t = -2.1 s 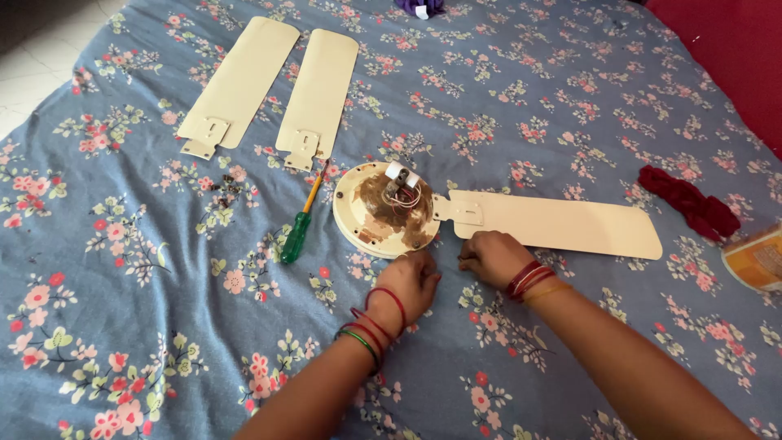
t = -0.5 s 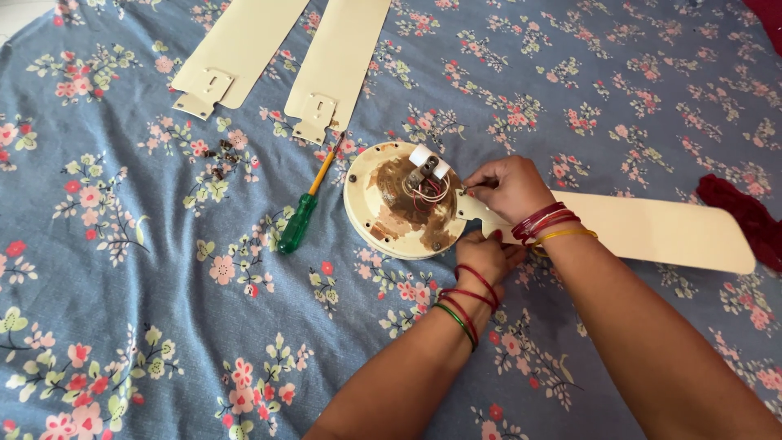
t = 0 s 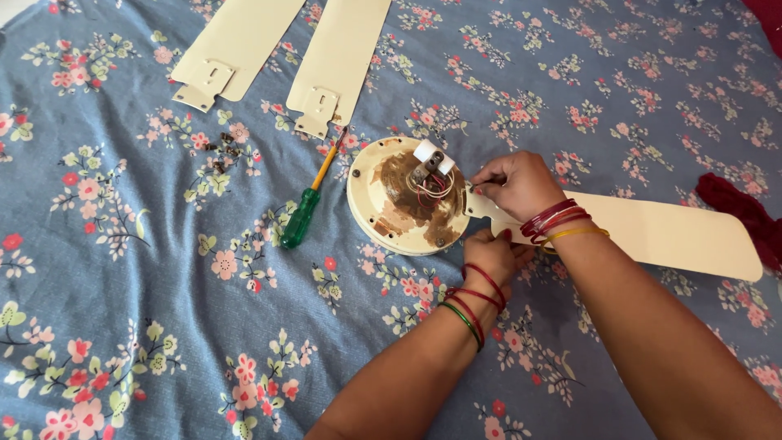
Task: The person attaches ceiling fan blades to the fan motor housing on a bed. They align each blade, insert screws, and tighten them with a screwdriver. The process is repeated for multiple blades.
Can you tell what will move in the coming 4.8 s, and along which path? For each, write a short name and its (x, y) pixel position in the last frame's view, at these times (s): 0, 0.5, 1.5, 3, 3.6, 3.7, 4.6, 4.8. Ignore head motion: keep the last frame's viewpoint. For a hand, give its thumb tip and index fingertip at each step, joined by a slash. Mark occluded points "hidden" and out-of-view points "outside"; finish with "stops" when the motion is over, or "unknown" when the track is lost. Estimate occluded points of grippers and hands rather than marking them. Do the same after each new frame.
cream fan blade: (616, 229) (609, 234) (604, 240) stops

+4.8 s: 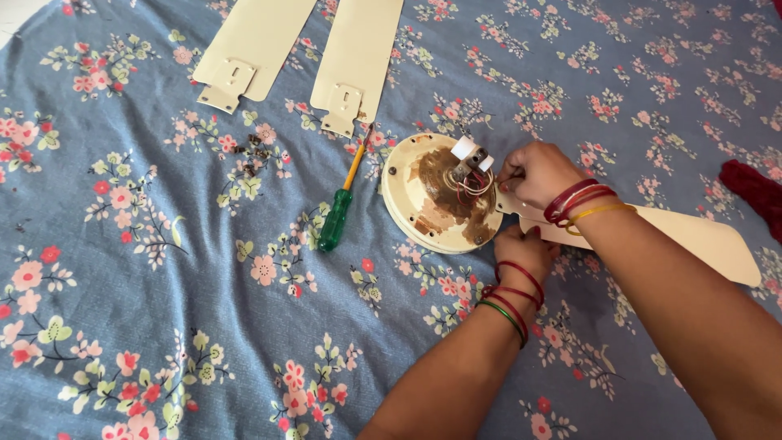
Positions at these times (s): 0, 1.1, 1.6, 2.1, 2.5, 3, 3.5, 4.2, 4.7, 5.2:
cream fan blade: (640, 231) (642, 234) (640, 237) (658, 244) (658, 244) (658, 244) (643, 241) stops
small dark screw: hidden hidden hidden hidden (486, 297) (541, 251) (526, 207) (509, 193) (504, 203) (502, 209)
left hand: (537, 226)/(544, 227) (532, 226)/(540, 223) (532, 227)/(540, 225) (525, 241)/(522, 241) (450, 255)/(454, 257) (504, 252)/(505, 253) (519, 232)/(524, 236) (525, 235)/(535, 239) (531, 231)/(539, 236) (533, 231)/(543, 238)
right hand: (511, 186)/(505, 179) (508, 188)/(500, 181) (507, 189)/(509, 179) (546, 227)/(545, 223) (492, 286)/(492, 281) (542, 248)/(540, 245) (529, 211)/(527, 203) (513, 196)/(508, 191) (511, 203)/(504, 197) (512, 205)/(506, 200)

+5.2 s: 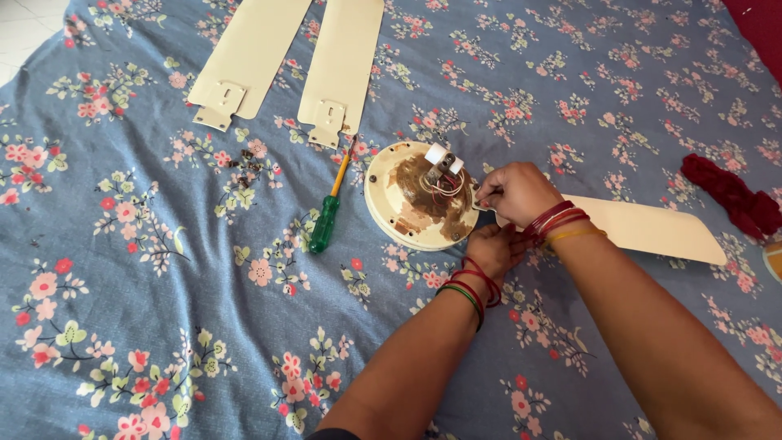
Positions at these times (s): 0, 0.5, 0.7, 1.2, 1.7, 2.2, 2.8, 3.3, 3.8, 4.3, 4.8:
cream fan blade: (602, 224) (599, 224) (599, 224) (601, 224) (598, 227) (604, 225) (600, 232) (622, 252) (652, 277) (686, 294) (700, 273)
green-handled screwdriver: (331, 202) (331, 202) (331, 202) (331, 202) (331, 202) (331, 202) (331, 202) (331, 202) (332, 185) (353, 153) (547, 185)
left hand: (510, 223)/(520, 229) (510, 226)/(521, 228) (511, 228)/(520, 229) (509, 226)/(519, 228) (530, 248)/(516, 223) (506, 228)/(519, 228) (508, 240)/(509, 233) (467, 235)/(469, 237) (328, 205)/(315, 189) (365, 168)/(370, 155) (531, 191)/(529, 201)
right hand: (488, 199)/(482, 195) (485, 203)/(477, 202) (486, 203)/(479, 201) (486, 202)/(483, 202) (489, 212)/(488, 209) (485, 205)/(477, 199) (470, 207)/(477, 213) (482, 205)/(491, 214) (450, 215)/(452, 220) (480, 214)/(476, 219) (560, 204)/(564, 188)

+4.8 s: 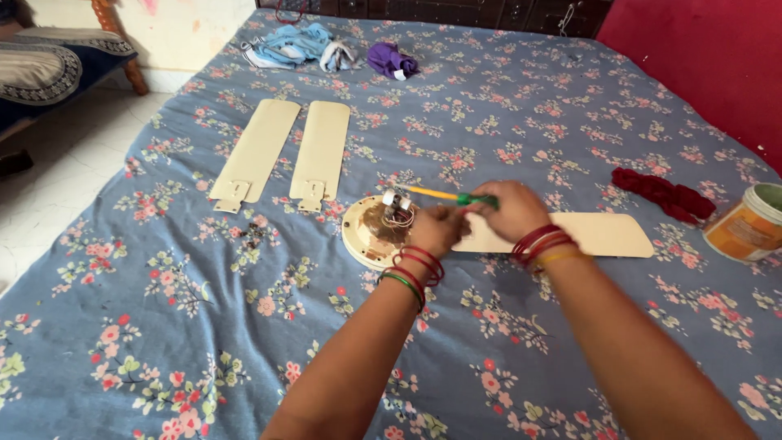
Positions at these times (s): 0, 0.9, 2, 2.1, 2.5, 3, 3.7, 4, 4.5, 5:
cream fan blade: (565, 232) (529, 237) (532, 233) (532, 233) (529, 233) (535, 232) (535, 233) (531, 231) stops
green-handled screwdriver: (459, 198) (486, 196) (458, 173) (454, 172) (456, 171) (458, 169) (458, 168) (451, 165) (460, 175) (455, 179)
left hand: (463, 209)/(465, 217) (464, 249)/(476, 253) stops
right hand: (468, 207)/(472, 198) (496, 203)/(493, 189) (470, 173)/(465, 158) (466, 169)/(457, 157) (460, 169)/(470, 161) (463, 164)/(455, 157) (469, 164)/(453, 156) (458, 162)/(458, 154) (473, 185)/(463, 161) (457, 179)/(472, 164)

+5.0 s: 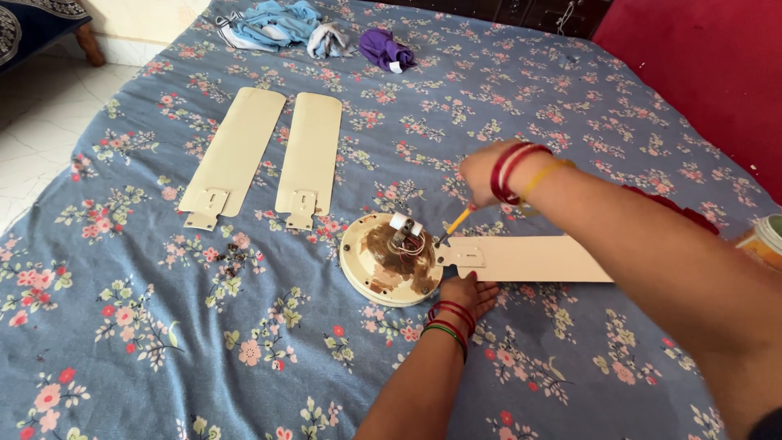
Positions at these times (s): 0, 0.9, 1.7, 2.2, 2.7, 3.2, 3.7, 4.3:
green-handled screwdriver: (472, 207) (483, 206) (478, 199) (480, 198) (495, 201) (462, 203) (494, 210) (462, 203)
right hand: (476, 207)/(492, 190) (494, 196)/(506, 198) (489, 192)/(492, 183) (484, 185)/(476, 182) (499, 191)/(509, 188) (470, 191)/(474, 193) (487, 210)/(510, 219) (471, 201)/(477, 189)

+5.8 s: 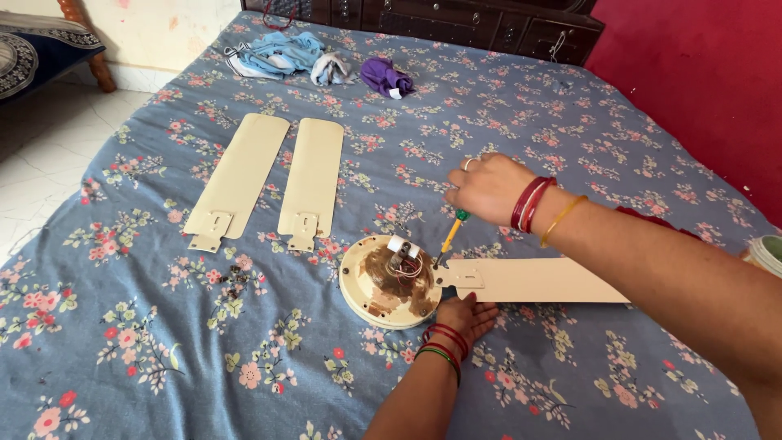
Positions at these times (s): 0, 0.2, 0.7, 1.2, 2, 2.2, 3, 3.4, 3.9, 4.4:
cream fan blade: (540, 280) (538, 279) (534, 281) (538, 281) (539, 279) (542, 281) (542, 279) (578, 276) (580, 274) (570, 274)
green-handled screwdriver: (461, 218) (455, 216) (463, 221) (465, 225) (459, 226) (459, 226) (460, 216) (462, 208) (456, 201) (461, 206)
right hand: (467, 199)/(458, 197) (462, 204)/(459, 203) (475, 209)/(479, 206) (477, 217)/(476, 211) (470, 223)/(480, 215) (481, 224)/(479, 225) (454, 213)/(446, 194) (457, 167)/(455, 170) (449, 135)/(464, 161) (475, 134)/(476, 167)

